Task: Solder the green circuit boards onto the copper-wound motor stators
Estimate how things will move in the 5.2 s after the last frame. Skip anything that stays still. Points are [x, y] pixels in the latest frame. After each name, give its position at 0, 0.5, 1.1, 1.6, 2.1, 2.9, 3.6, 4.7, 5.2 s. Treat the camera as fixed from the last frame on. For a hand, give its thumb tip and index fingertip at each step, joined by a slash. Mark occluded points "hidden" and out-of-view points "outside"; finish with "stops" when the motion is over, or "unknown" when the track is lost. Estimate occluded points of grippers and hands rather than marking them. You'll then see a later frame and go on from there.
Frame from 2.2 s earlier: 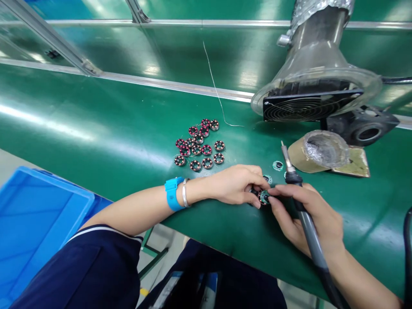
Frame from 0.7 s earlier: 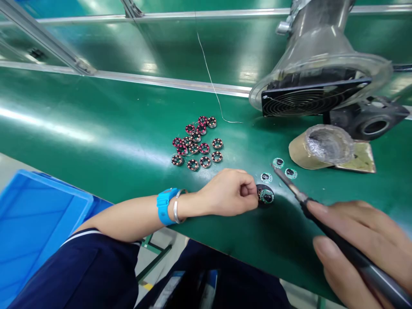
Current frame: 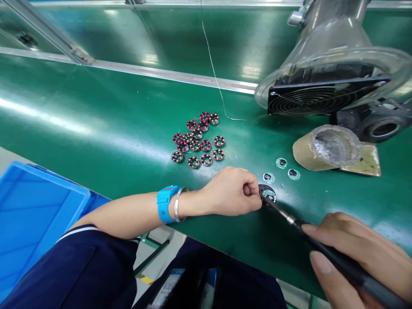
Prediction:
soldering iron: [338, 260] [349, 262] [333, 238] [319, 231] [323, 234] [309, 224] [295, 215] [323, 234] [311, 231]
stator with green circuit board: [268, 197] [268, 197] [268, 197] [271, 196] [276, 200] [270, 199] [260, 229] stops
copper-wound motor stator: [219, 154] [219, 154] [219, 154] [219, 154] [219, 154] [219, 154] hidden [267, 198] [267, 197]
left hand: [255, 200]/[253, 202] [255, 200]/[253, 202] [256, 200]/[255, 202] [263, 204]/[268, 191] [262, 197]/[268, 200] [266, 207]/[263, 202] [219, 162]/[224, 155] [271, 209]/[274, 196] [255, 182]/[252, 184]
right hand: [315, 244]/[299, 235] [332, 249]/[321, 241] [295, 203]/[297, 192] [282, 205]/[286, 194] [283, 208]/[291, 207] [281, 205]/[279, 195] [282, 197]/[267, 190] [287, 203]/[289, 196] [271, 206]/[275, 193]

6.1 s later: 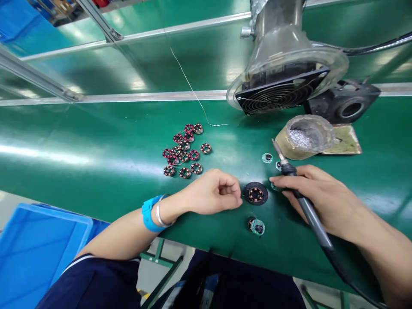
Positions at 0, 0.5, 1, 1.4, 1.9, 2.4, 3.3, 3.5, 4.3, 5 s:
soldering iron: [305, 206] [306, 211] [286, 212] [290, 215] [290, 216] [290, 212] [296, 230] [294, 232] [343, 246] [323, 247]
round green circuit board: [274, 185] [274, 191] [253, 195] [256, 194] [256, 193] [257, 193] hidden hidden [260, 193] [260, 192]
left hand: [244, 203]/[236, 204] [256, 203]/[261, 188] [250, 199]/[257, 189] [247, 189]/[252, 190] [252, 198]/[253, 189] [252, 195]/[251, 192] [255, 195]/[253, 194] [250, 194]/[252, 193] [247, 193]/[249, 197] [246, 192]/[250, 197]
right hand: [290, 192]/[273, 183] [287, 197]/[270, 190] [257, 202]/[258, 189] [261, 200]/[258, 189] [263, 200]/[257, 186] [265, 199]/[255, 188] [272, 209]/[258, 206] [270, 210]/[256, 206] [322, 239]/[305, 218] [301, 231]/[288, 224]

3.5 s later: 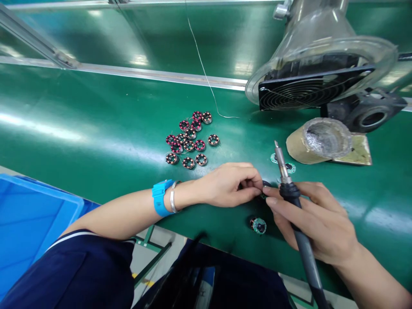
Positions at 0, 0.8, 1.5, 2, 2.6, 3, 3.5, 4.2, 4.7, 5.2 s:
soldering iron: [301, 236] [357, 257] [337, 256] [339, 255] [303, 222] [304, 224] [300, 233] [345, 236] [339, 233] [354, 235]
left hand: [256, 192]/[258, 192] [252, 191]/[255, 196] [252, 190]/[255, 196] [252, 192]/[255, 196] [252, 193]/[255, 197] [262, 198]/[258, 197] [256, 196]/[255, 194] [252, 195]/[253, 196] stops
right hand: [276, 211]/[264, 206] [332, 247]/[318, 225] [311, 237]/[300, 229] [316, 238]/[304, 230] [273, 194]/[267, 185] [273, 193]/[269, 184] [273, 202]/[265, 194] [327, 224]/[315, 217] [317, 222]/[304, 215] [336, 227]/[323, 213]

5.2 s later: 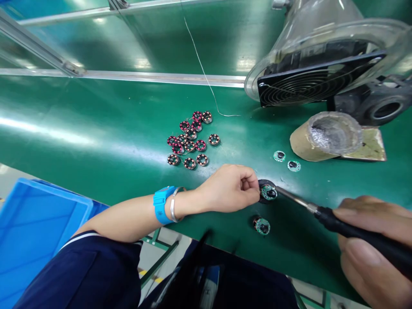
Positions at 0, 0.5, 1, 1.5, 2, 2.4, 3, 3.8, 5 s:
soldering iron: [364, 238] [353, 235] [311, 221] [309, 236] [342, 236] [350, 238] [346, 236] [308, 228] [312, 223]
left hand: [254, 194]/[255, 197] [265, 206]/[263, 186] [259, 195]/[259, 187] [264, 195]/[259, 196] [254, 193]/[257, 195] [254, 192]/[257, 196] [254, 193]/[256, 196] [255, 194]/[256, 192] [265, 197]/[269, 197]
right hand: [344, 228]/[329, 214] [298, 192]/[303, 184] [272, 193]/[276, 180] [276, 199]/[269, 194] [301, 205]/[303, 183] [323, 226]/[311, 218] [322, 225]/[310, 217] [271, 200]/[270, 189] [274, 198]/[276, 183]

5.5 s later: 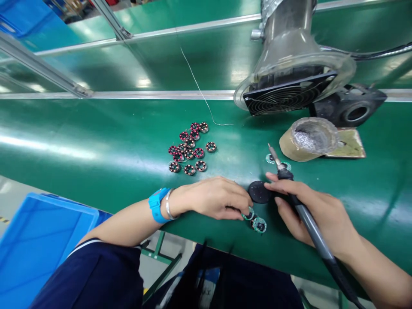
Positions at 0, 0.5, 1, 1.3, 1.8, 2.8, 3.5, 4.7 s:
soldering iron: [307, 220] [309, 210] [301, 206] [307, 210] [287, 211] [315, 210] [303, 206] [287, 209]
copper-wound motor stator: [210, 147] [211, 148] [260, 188] [260, 190] [260, 189] [264, 191] [260, 191] [258, 191]
round green circuit board: [285, 167] [285, 167] [285, 167] [285, 167] [285, 167] [285, 167] [276, 181] [258, 190]
left hand: [245, 219]/[247, 220] [216, 153]/[219, 142] [262, 194]/[269, 185] [264, 197]/[265, 186] [253, 196]/[252, 196] [255, 192]/[263, 193] [249, 185]/[258, 185] [247, 182]/[253, 186]
right hand: [281, 198]/[271, 186] [288, 180]/[281, 175] [286, 183]/[280, 174] [285, 188]/[280, 179] [261, 195]/[261, 182] [278, 194]/[281, 176] [280, 190]/[276, 176] [261, 197]/[258, 186]

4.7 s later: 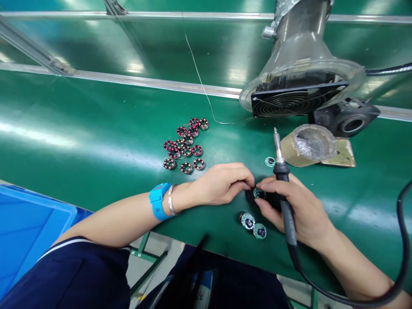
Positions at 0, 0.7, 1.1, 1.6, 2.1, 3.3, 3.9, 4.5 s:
soldering iron: [287, 215] [289, 218] [292, 230] [327, 237] [326, 253] hidden [294, 225] [317, 231]
left hand: [247, 184]/[253, 189] [254, 193]/[255, 193] [250, 190]/[253, 190] [248, 190]/[250, 194] [249, 192]/[251, 193] [249, 193]/[250, 193] [253, 196]/[254, 195] [246, 194]/[249, 196]
right hand: [260, 200]/[260, 190] [263, 201]/[260, 187] [267, 205]/[259, 198] [293, 205]/[290, 185] [308, 239]/[295, 225] unknown

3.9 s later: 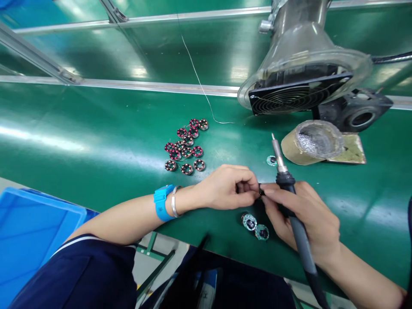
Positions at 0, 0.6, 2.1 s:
soldering iron: [297, 227] [321, 234] [336, 239]
right hand: [269, 198]/[263, 192] [288, 207]/[286, 187] [316, 232]/[305, 221]

